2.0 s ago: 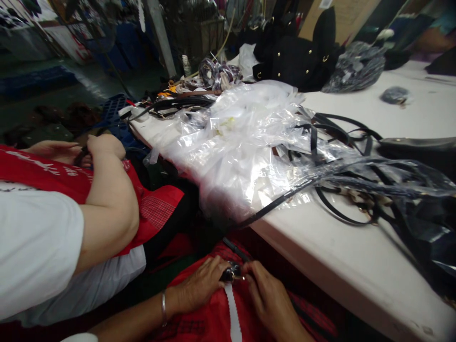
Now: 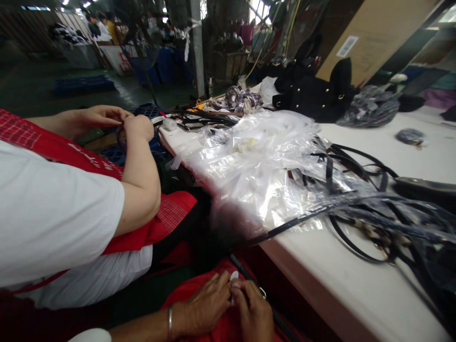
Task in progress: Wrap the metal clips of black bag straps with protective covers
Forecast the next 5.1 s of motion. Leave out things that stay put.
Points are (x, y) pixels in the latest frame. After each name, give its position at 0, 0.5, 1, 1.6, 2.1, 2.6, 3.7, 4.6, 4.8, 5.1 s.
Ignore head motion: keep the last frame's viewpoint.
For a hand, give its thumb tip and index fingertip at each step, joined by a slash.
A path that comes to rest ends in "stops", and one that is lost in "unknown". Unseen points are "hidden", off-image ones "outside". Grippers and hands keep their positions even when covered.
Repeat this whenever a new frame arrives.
black bag strap with metal clip: (236, 291) (231, 295) (229, 301) (228, 307) stops
white protective cover strip: (234, 281) (235, 289) (234, 292) (235, 294) (235, 296) stops
left hand: (223, 303)/(240, 286) (227, 292)/(236, 281) (232, 282)/(231, 289) (228, 284)/(231, 288) (230, 286)/(233, 290) (232, 286)/(234, 293) (232, 288)/(234, 294) (231, 286)/(231, 297) (231, 285)/(228, 298) (232, 287)/(233, 290)
right hand: (235, 289)/(229, 290) (240, 279)/(236, 290) (236, 285)/(234, 298) (234, 288)/(238, 298) (237, 291)/(240, 301) (236, 291)/(238, 300) (238, 294)/(239, 301) (235, 292)/(235, 286) (234, 293)/(233, 296) (234, 293)/(234, 300)

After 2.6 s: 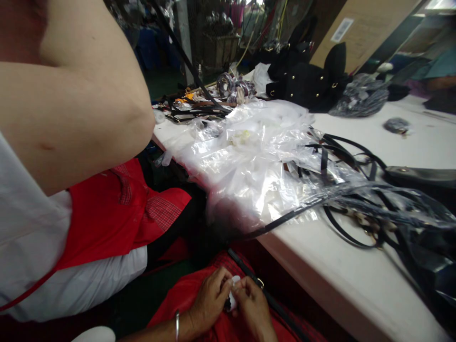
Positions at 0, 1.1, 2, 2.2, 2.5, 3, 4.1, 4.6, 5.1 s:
black bag strap with metal clip: (227, 304) (227, 304) (227, 302) (227, 301) (226, 302) (226, 297) (227, 298) (228, 308) (230, 326)
white protective cover strip: (234, 292) (233, 295) (233, 296) (232, 297) (232, 294) (228, 297) (230, 299) (233, 308) (237, 322)
left hand: (231, 280)/(232, 286) (231, 282)/(233, 288) (229, 281)/(231, 291) (229, 280)/(227, 292) (231, 282)/(232, 285) (228, 276)/(227, 286) (231, 286)/(233, 292) (235, 293)/(232, 299) (247, 309)/(233, 311)
right hand: (235, 285)/(238, 294) (237, 287)/(238, 294) (234, 286)/(233, 280) (233, 287)/(232, 290) (233, 287)/(233, 294) (234, 299)/(232, 306) (235, 293)/(231, 297) (237, 292)/(237, 302) (240, 301)/(239, 309)

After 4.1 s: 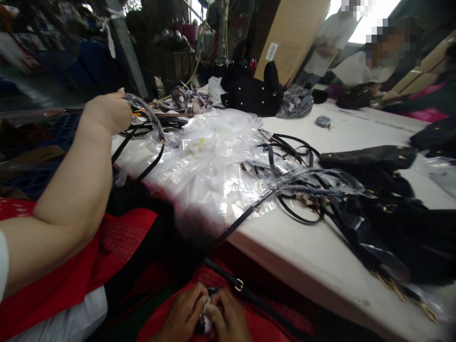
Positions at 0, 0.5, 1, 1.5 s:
black bag strap with metal clip: (204, 314) (205, 325) outside outside
white protective cover strip: (207, 314) (211, 323) (215, 337) (220, 336)
left hand: (206, 300)/(210, 305) (211, 305)/(210, 313) (222, 318)/(211, 326) (229, 319)/(219, 328)
right hand: (212, 306)/(210, 311) (214, 304)/(215, 314) (217, 313)/(217, 321) (224, 309)/(222, 318)

